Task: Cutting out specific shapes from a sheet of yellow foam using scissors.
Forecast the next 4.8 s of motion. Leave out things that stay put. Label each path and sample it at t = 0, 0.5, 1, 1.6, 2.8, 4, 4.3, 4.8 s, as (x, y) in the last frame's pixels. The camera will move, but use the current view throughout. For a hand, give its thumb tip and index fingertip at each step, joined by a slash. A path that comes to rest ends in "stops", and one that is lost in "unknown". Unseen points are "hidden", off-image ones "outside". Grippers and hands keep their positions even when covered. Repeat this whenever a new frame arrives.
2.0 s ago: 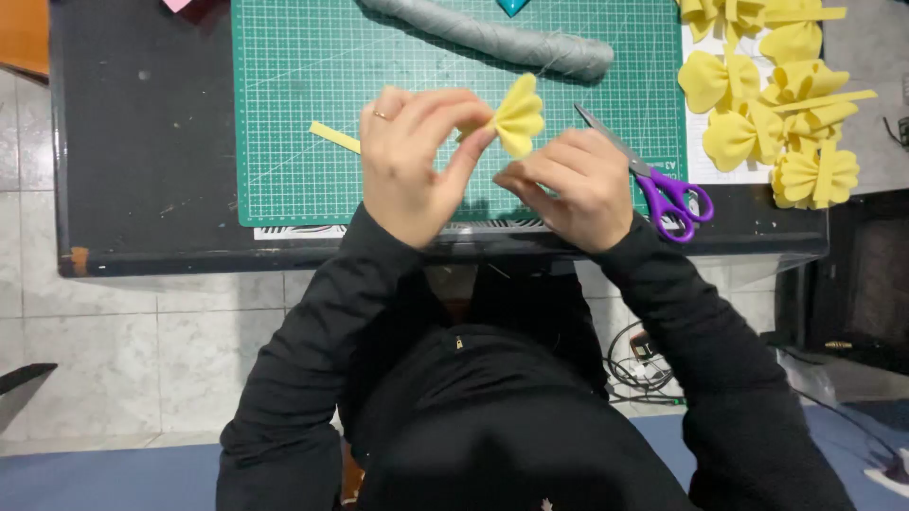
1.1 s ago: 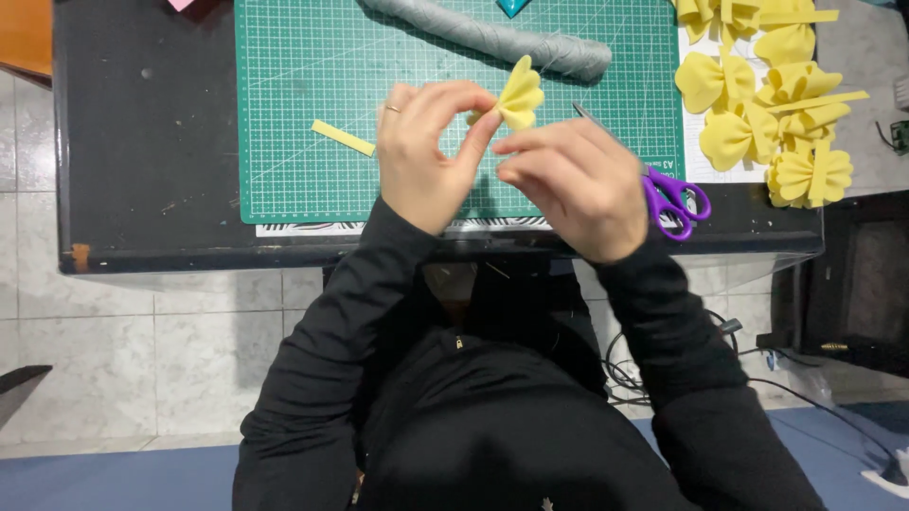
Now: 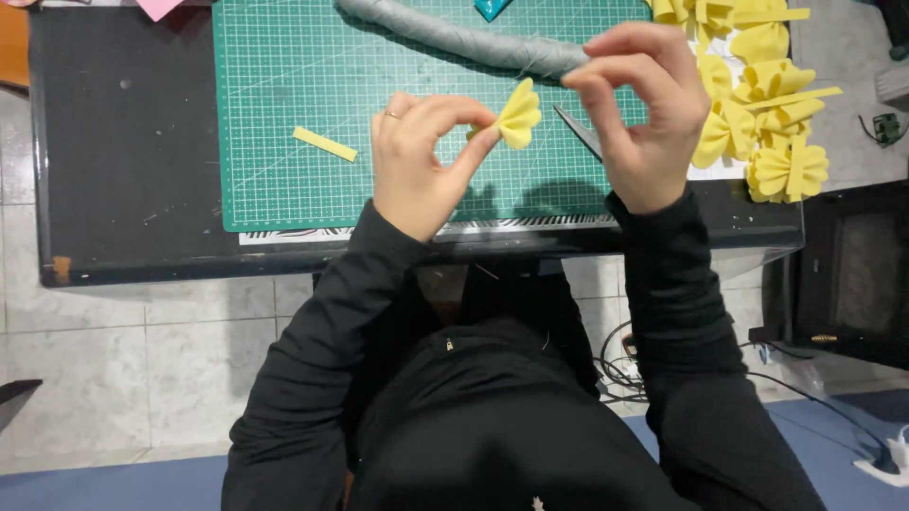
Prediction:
pleated yellow foam bow: (508, 119) (494, 111) (526, 149) (509, 208) (510, 206) stops
left hand: (503, 133)/(494, 127) (488, 133)/(487, 121) (506, 148)/(502, 137) (493, 208)/(495, 202) (513, 202)/(512, 200) (504, 195)/(504, 194) stops
right hand: (568, 74)/(572, 84) (493, 141)/(509, 124) (518, 165)/(510, 150) (527, 210)/(525, 202) (527, 221)/(520, 212) (553, 162)/(546, 154) (513, 203)/(528, 185) (517, 198)/(525, 196)

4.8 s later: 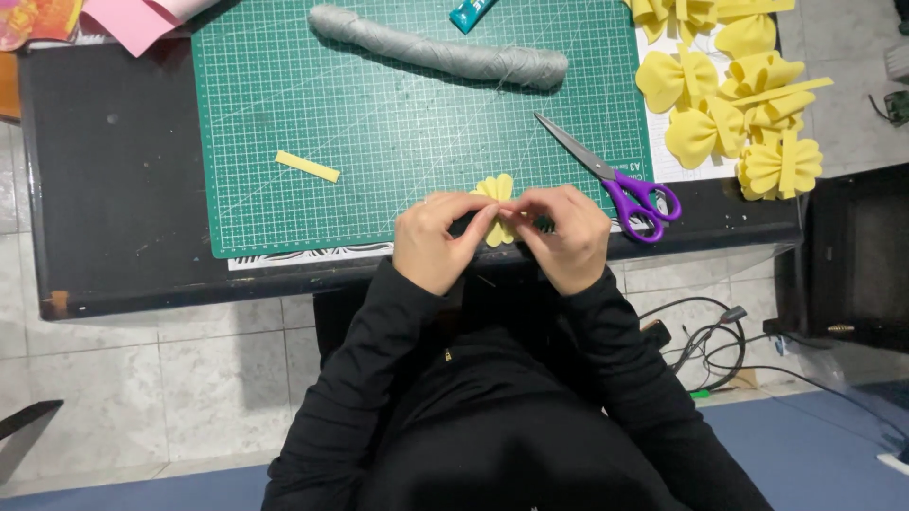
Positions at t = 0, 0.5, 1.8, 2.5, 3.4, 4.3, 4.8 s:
right hand: (507, 206)/(514, 204) (504, 205)/(501, 199) (504, 226)/(524, 226) (510, 214)/(516, 215) (507, 229)/(503, 221) (558, 167)/(562, 157) (504, 214)/(506, 205)

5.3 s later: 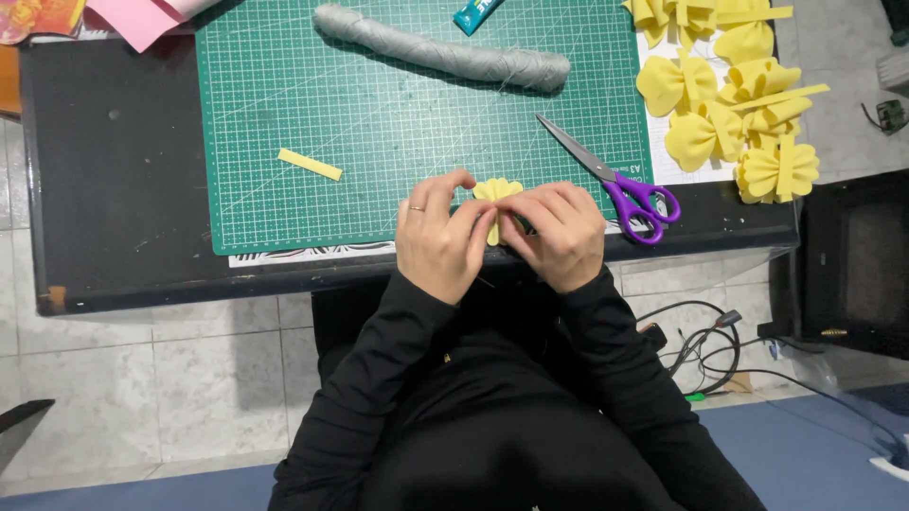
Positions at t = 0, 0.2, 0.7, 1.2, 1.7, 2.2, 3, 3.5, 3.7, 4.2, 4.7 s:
pleated yellow foam bow: (497, 207) (499, 208) (499, 212) (496, 213) (495, 216) (498, 218) (498, 223) stops
purple-handled scissors: (614, 179) (614, 179) (614, 179) (614, 179) (614, 179) (614, 179) (619, 179) (610, 248) (557, 304) (532, 311) (529, 306)
left hand: (497, 202)/(488, 208) (502, 202)/(491, 210) (496, 215)/(491, 215) (491, 210)/(487, 210) (471, 210)/(464, 213) (503, 211)/(500, 210) (487, 208)/(481, 200) (487, 210)/(485, 209) stops
right hand: (501, 206)/(501, 204) (503, 207)/(507, 206) (515, 200)/(522, 193) (501, 214)/(506, 213) (520, 217)/(530, 221) (515, 214)/(517, 214) (654, 226)/(649, 166) (598, 295)/(606, 256) (569, 358)/(552, 343) (565, 345)/(535, 360) (564, 342)/(533, 356)

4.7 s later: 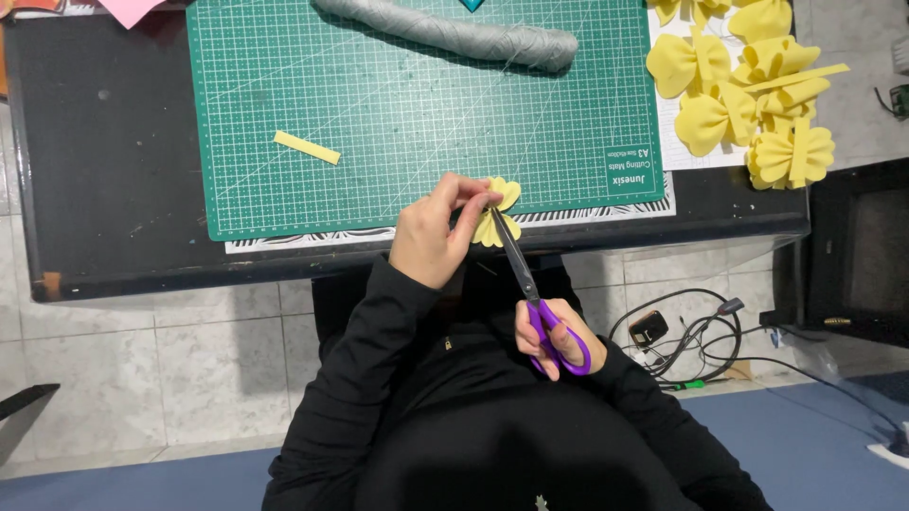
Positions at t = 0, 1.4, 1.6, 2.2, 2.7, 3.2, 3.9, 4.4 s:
pleated yellow foam bow: (497, 212) (496, 212) (496, 212) (496, 212) (488, 215) (500, 222) (491, 234) (496, 240)
purple-handled scissors: (533, 295) (603, 178) stops
left hand: (489, 196)/(487, 194) (492, 189)/(485, 185) (433, 113)/(432, 94) (351, 166)/(303, 118) (361, 213)/(347, 186) (486, 229)/(486, 207) (484, 232)/(469, 197) (494, 240)/(496, 231)
right hand: (567, 331)/(536, 345) (522, 216)/(531, 211) (554, 300)/(546, 278) (532, 287)/(528, 277) (491, 241)/(482, 214) (536, 195)/(528, 202) (503, 253)/(508, 216) (506, 257)/(509, 213)

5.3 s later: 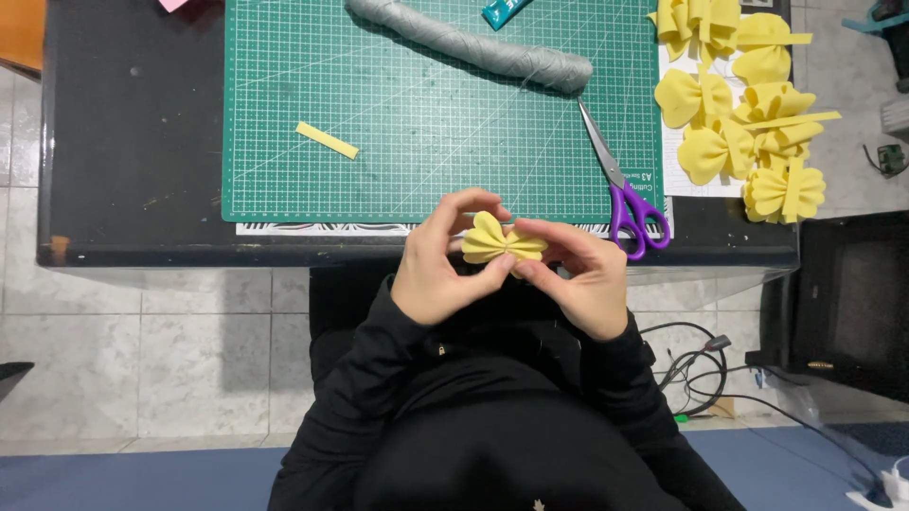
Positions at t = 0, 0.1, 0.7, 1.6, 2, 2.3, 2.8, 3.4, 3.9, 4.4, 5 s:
pleated yellow foam bow: (504, 243) (502, 240) (510, 237) (519, 232) (517, 236) (521, 236) (514, 230) (505, 229) (518, 238) (531, 245) (537, 252)
left hand: (509, 257)/(498, 210) (509, 253)/(496, 211) (505, 242)/(503, 224) (501, 226)/(509, 224) (504, 229)/(505, 226) (504, 230)/(507, 230) (490, 222)/(492, 225) (503, 222)/(508, 231) (493, 222)/(488, 260) (509, 235)/(506, 259) (509, 238)/(513, 266)
right hand: (510, 266)/(519, 221) (508, 266)/(520, 221) (519, 252)/(526, 209) (528, 235)/(544, 196) (508, 241)/(534, 223) (515, 236)/(539, 236) (522, 249)/(531, 215) (524, 255)/(545, 186) (508, 254)/(530, 226) (514, 250)/(536, 249) (533, 253)/(552, 263)

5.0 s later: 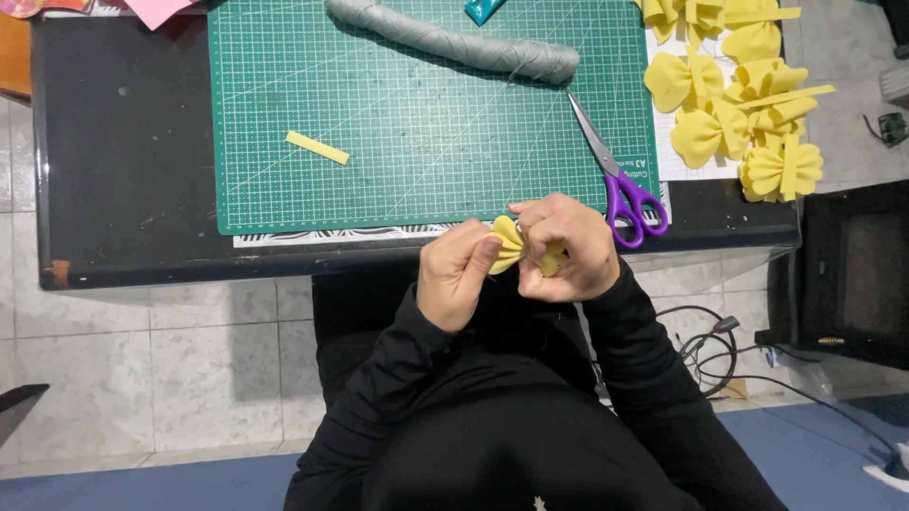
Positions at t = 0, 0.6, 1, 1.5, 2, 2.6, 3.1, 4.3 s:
pleated yellow foam bow: (521, 247) (504, 234) (501, 229) (490, 229) (469, 256) (353, 268) (435, 224) (490, 239)
narrow yellow foam strip: (318, 148) (318, 148) (318, 148) (318, 148) (318, 148) (318, 159) (442, 246) hidden
left hand: (493, 235)/(501, 263) (492, 225)/(500, 229) (504, 242)/(497, 216) (495, 241)/(489, 218) (479, 262)/(471, 251) (360, 272)/(356, 254) (428, 244)/(433, 222) (487, 258)/(476, 233)
right hand: (519, 249)/(538, 257) (512, 252)/(521, 220) (512, 250)/(524, 210) (547, 248)/(555, 175) (468, 193)/(471, 187) (331, 162)/(336, 141) (428, 234)/(429, 235) (494, 255)/(537, 202)

